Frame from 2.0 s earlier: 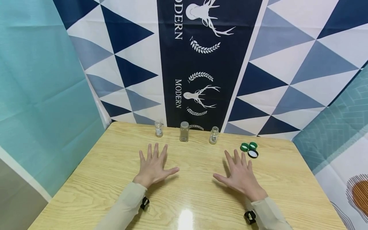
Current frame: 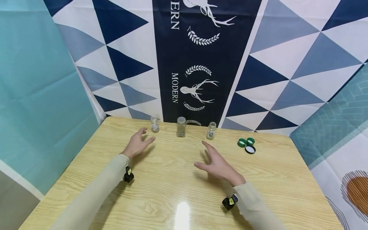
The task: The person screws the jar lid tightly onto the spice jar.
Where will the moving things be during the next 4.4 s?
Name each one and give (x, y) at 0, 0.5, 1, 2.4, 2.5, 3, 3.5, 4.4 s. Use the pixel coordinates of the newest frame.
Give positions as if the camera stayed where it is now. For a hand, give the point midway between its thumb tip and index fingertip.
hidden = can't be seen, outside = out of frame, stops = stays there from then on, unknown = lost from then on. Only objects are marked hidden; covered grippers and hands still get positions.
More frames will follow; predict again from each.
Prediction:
small clear spice jar with white label: (155, 125) (155, 125) (155, 125) (155, 126) (155, 127) (157, 132) (162, 137) (173, 148)
left hand: (156, 132) (157, 123) (158, 120) (159, 122) (160, 123) (162, 128) (167, 134) (178, 145)
right hand: (205, 151) (199, 151) (197, 155) (196, 158) (196, 158) (195, 161) (194, 158) (195, 153)

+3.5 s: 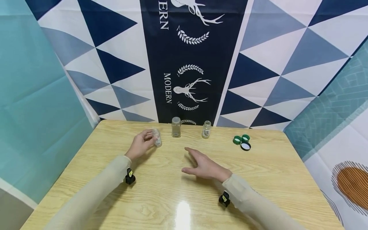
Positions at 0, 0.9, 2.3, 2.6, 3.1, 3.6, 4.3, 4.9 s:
small clear spice jar with white label: (157, 138) (168, 148) (180, 156) (184, 157) (188, 159) (193, 163) (194, 169) (194, 169)
left hand: (162, 135) (173, 146) (185, 153) (188, 155) (192, 156) (196, 160) (198, 166) (198, 167)
right hand: (190, 158) (191, 153) (189, 158) (191, 159) (196, 161) (200, 165) (202, 171) (202, 171)

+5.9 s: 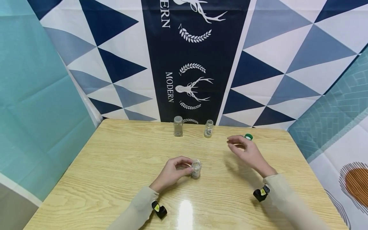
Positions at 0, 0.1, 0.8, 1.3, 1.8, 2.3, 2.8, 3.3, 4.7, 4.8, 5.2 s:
right hand: (234, 142) (239, 138) (258, 123) (261, 127) (255, 132) (254, 135) (254, 135) (255, 135) (258, 136) stops

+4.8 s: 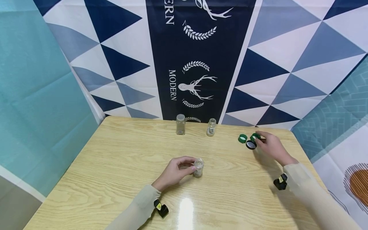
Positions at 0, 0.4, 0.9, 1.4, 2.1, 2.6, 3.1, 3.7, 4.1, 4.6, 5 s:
green jar lid: (255, 137) (254, 140) (253, 143) (250, 146) (248, 146) (243, 147) (237, 148) (233, 151) (230, 152) (227, 154) (223, 156)
right hand: (261, 136) (260, 138) (260, 142) (257, 144) (256, 145) (249, 145) (244, 147) (239, 150) (236, 151) (232, 153) (228, 156)

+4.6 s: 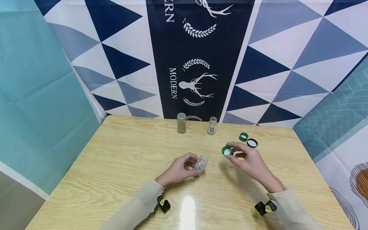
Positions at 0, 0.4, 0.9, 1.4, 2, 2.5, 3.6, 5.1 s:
green jar lid: (227, 151) (223, 153) (219, 156) (217, 158) (216, 157) (213, 157) (209, 157) (209, 158)
right hand: (233, 151) (229, 154) (223, 156) (220, 158) (218, 158) (217, 156) (214, 157) (213, 156)

